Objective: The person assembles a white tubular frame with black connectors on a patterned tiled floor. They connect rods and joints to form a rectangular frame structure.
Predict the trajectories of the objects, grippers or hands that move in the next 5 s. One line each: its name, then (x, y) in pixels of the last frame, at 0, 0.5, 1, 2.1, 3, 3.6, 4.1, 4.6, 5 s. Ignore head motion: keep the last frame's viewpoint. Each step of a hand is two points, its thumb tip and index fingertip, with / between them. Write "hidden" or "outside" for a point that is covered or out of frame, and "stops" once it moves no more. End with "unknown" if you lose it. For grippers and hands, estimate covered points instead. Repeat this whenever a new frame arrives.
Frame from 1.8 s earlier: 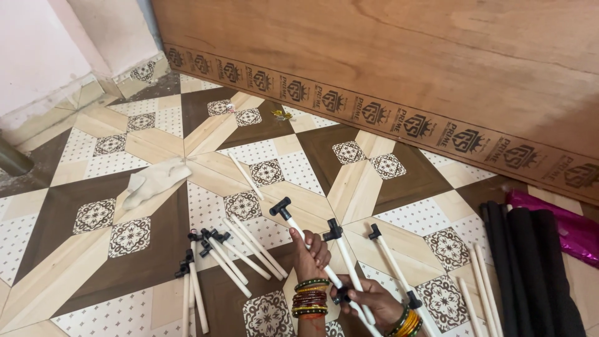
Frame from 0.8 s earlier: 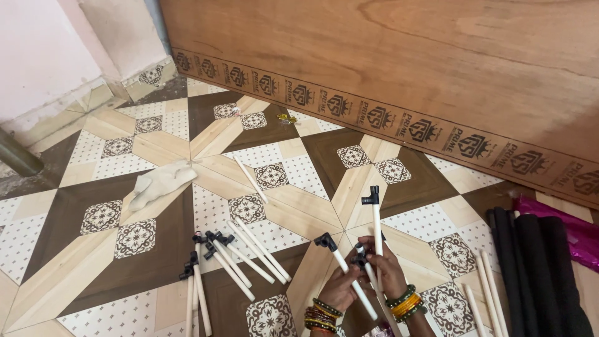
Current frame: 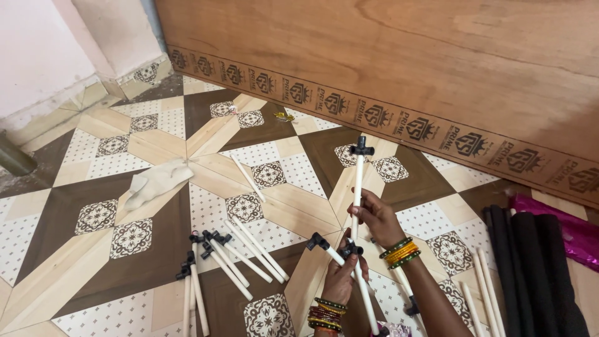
short white rod with black connector: (342, 262) (341, 264) (337, 269) (310, 251) (315, 272) (340, 282) (344, 285) (327, 284) (362, 272)
short white rod with black connector: (358, 192) (349, 193) (346, 199) (292, 205) (308, 211) stops
long jointed white pole with black connectors: (371, 314) (365, 312) (363, 310) (360, 269) (359, 291) stops
long jointed white pole with black connectors: (411, 303) (411, 303) (411, 303) (411, 303) (424, 301) (364, 264) (362, 245) (357, 237) (351, 229)
left hand: (354, 254)/(352, 235) (355, 256)/(357, 239) (351, 259)/(350, 241) (313, 237)/(307, 232) (338, 269)/(322, 276) (350, 287)/(338, 292) (300, 288)/(295, 297) (336, 282)/(340, 286) (369, 273)/(368, 266)
right hand: (353, 208)/(352, 189) (349, 212)/(344, 198) (344, 218)/(339, 211) (392, 315)/(386, 308) (425, 336)/(432, 328) (377, 280)/(382, 263) (376, 280)/(379, 273) (382, 290)/(386, 278) (381, 272)/(382, 259)

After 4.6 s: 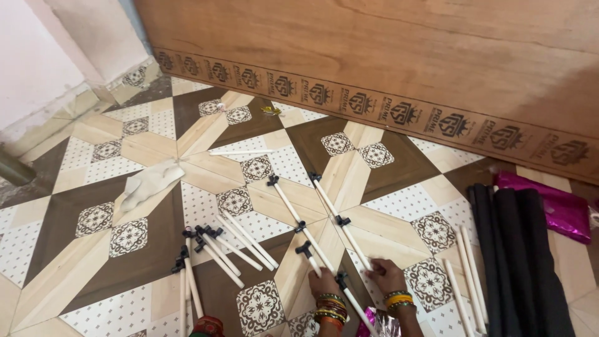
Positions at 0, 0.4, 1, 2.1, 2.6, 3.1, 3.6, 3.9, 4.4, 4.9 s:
short white rod with black connector: (315, 268) (347, 254) (380, 267) (383, 278) (383, 280) (386, 288) (382, 283) (377, 273) (377, 273) (368, 280)
long jointed white pole with black connectors: (343, 222) (336, 215) (336, 215) (326, 204) (331, 204) (333, 207) (333, 209) (331, 208) (330, 208) (325, 209)
left hand: (323, 265)/(327, 269) (354, 255)/(353, 248) (370, 268)/(359, 263) (352, 240)/(365, 249) (364, 246)/(371, 255) (370, 251)/(373, 260) (369, 253)/(372, 264) (366, 252)/(368, 261) (365, 249)/(366, 259) (333, 222)/(345, 226)
right hand: (368, 271)/(372, 260) (365, 254)/(366, 241) (383, 267)/(380, 245) (381, 275)/(378, 261) (381, 272)/(377, 262) (384, 275)/(378, 267) (384, 276)/(379, 267) (378, 276)/(377, 265) (378, 276)/(375, 268) (363, 278)/(368, 272)

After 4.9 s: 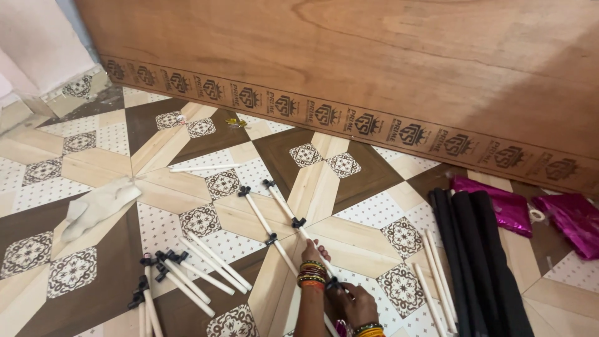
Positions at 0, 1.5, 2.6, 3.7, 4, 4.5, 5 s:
short white rod with black connector: (343, 294) (352, 284) (345, 282) (369, 286) (375, 302) stops
short white rod with black connector: (257, 213) (257, 213) (257, 213) (257, 205) (255, 201) (257, 200) (261, 203)
long jointed white pole with black connectors: (301, 284) (301, 284) (301, 284) (298, 272) (294, 268) (293, 275) (289, 282)
long jointed white pole with black connectors: (299, 224) (293, 201) (288, 203) (323, 222) stops
left hand: (306, 236)/(317, 239) (302, 222)/(323, 233) (306, 227)/(320, 231) (308, 270)/(285, 260) (300, 264)/(281, 257) (302, 268)/(289, 267) (304, 272)/(291, 276)
right hand: (340, 293)/(343, 286) (348, 281)/(348, 271) (341, 270)/(336, 274) (352, 289)/(360, 284) (339, 328)/(343, 313) (306, 277)/(294, 267) (301, 287)/(292, 274)

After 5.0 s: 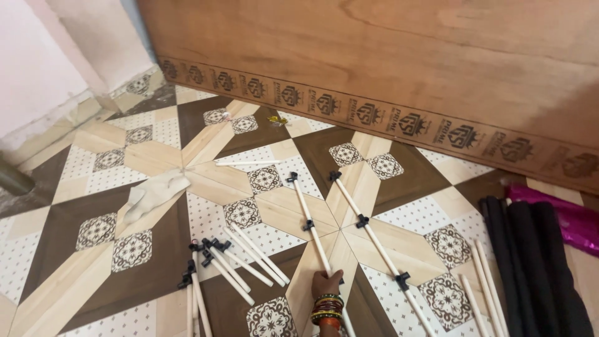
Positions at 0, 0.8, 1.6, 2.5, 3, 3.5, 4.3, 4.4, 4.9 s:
short white rod with black connector: (301, 199) (300, 210) (262, 242) (282, 233) (292, 227) (299, 209) (301, 201) stops
long jointed white pole with black connectors: (335, 280) (348, 299) (355, 325) (363, 317) (365, 320) (357, 299) (337, 283) (340, 282) (336, 286)
plain white rod: (474, 306) (474, 306) (474, 306) (474, 306) (474, 306) (474, 306) (474, 314) (473, 312) (414, 287)
left hand: (341, 270)/(329, 274) (318, 259)/(328, 261) (278, 244)/(287, 253) (292, 246)/(304, 244) (308, 243)/(314, 245) (302, 244)/(322, 249) (325, 264)/(329, 265) (329, 267)/(331, 265) (327, 270)/(330, 262)
right hand: (338, 285)/(329, 272) (352, 287)/(348, 304) (351, 320)/(350, 312) (354, 315)/(362, 311) (354, 318)/(361, 313) (352, 300)/(356, 300) (461, 302)/(477, 299) (468, 311)/(482, 310) (390, 280)/(381, 271)

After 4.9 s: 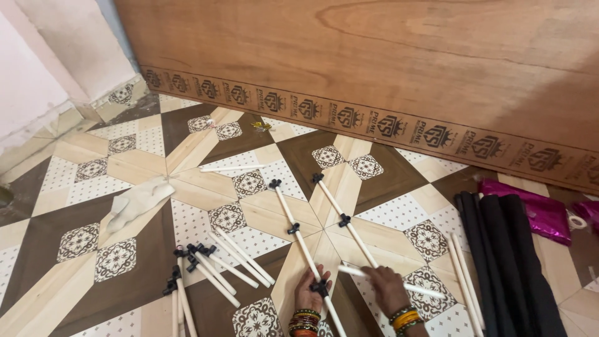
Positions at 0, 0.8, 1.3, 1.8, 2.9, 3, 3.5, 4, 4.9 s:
short white rod with black connector: (402, 307) (402, 307) (402, 307) (384, 277) (409, 271) (409, 271) (401, 274) (399, 280) (426, 313)
short white rod with black connector: (285, 205) (284, 205) (279, 205) (273, 205) (279, 206) (279, 205) (273, 208) (274, 211) (307, 208)
long jointed white pole with black connectors: (320, 287) (307, 284) (301, 286) (302, 289) (297, 294) (298, 294) (293, 298) (296, 301) (313, 300)
long jointed white pole with black connectors: (344, 221) (344, 221) (344, 221) (344, 219) (360, 215) (359, 215) (365, 214) (367, 217) (404, 232)
plain white rod: (391, 282) (364, 274) (354, 276) (348, 272) (351, 279) (351, 279) (346, 282) (346, 285) (368, 298)
plain white rod: (464, 286) (464, 286) (464, 286) (464, 286) (464, 286) (464, 286) (464, 286) (464, 286) (456, 275)
left hand: (311, 272)/(315, 265) (315, 276)/(306, 265) (309, 277)/(290, 269) (363, 270)/(366, 259) (389, 273)/(394, 267) (389, 273)/(393, 268) (384, 279)/(387, 276) (376, 275)/(378, 256) (376, 300)/(370, 297)
right hand: (372, 278)/(363, 270) (341, 282)/(334, 275) (333, 285)/(325, 280) (388, 280)/(401, 265) (403, 273)/(406, 259) (402, 273)/(405, 260) (395, 274)/(402, 262) (394, 279)/(400, 266) (443, 268)/(448, 258)

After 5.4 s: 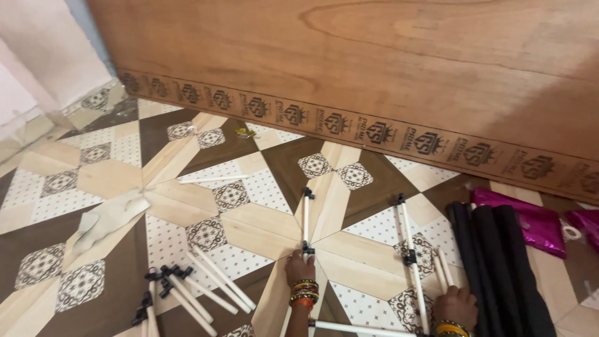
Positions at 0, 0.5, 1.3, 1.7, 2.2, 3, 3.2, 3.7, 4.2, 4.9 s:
short white rod with black connector: hidden hidden hidden (432, 327) (404, 271) (430, 287) (433, 291) (435, 282) (443, 264) (433, 299)
short white rod with black connector: (307, 221) (310, 221) (306, 195) (293, 154) (302, 154) (318, 136) (318, 133) (321, 132) (323, 141) (352, 155)
long jointed white pole with black connectors: (311, 320) (315, 321) (308, 282) (295, 264) (293, 253) (310, 224) (310, 220) (311, 224) (313, 248) (323, 241)
long jointed white pole with black connectors: (410, 257) (413, 259) (429, 234) (451, 210) (463, 202) (476, 191) (482, 194) (478, 191) (473, 184) (426, 184)
plain white rod: (365, 330) (350, 328) (375, 329) (369, 300) (358, 263) (374, 255) (375, 256) (366, 252) (367, 252) (362, 262)
plain white rod: (446, 290) (419, 261) (441, 243) (462, 224) (479, 204) (490, 195) (506, 195) (414, 217) (421, 223) (434, 245)
left hand: (312, 256)/(301, 254) (313, 249)/(305, 254) (309, 238)/(305, 238) (295, 223)/(287, 215) (300, 225)/(289, 212) (309, 192)/(318, 186) (312, 192)/(320, 187) (320, 194)/(324, 186) (331, 199)/(330, 200) (349, 214)/(345, 214)
right hand: (443, 292)/(451, 286) (398, 262)/(420, 252) (428, 234)/(430, 233) (452, 210)/(453, 199) (464, 201)/(463, 190) (473, 192)/(470, 188) (487, 193)/(497, 189) (373, 213)/(370, 194) (376, 213)/(372, 203) (549, 177)/(519, 176)

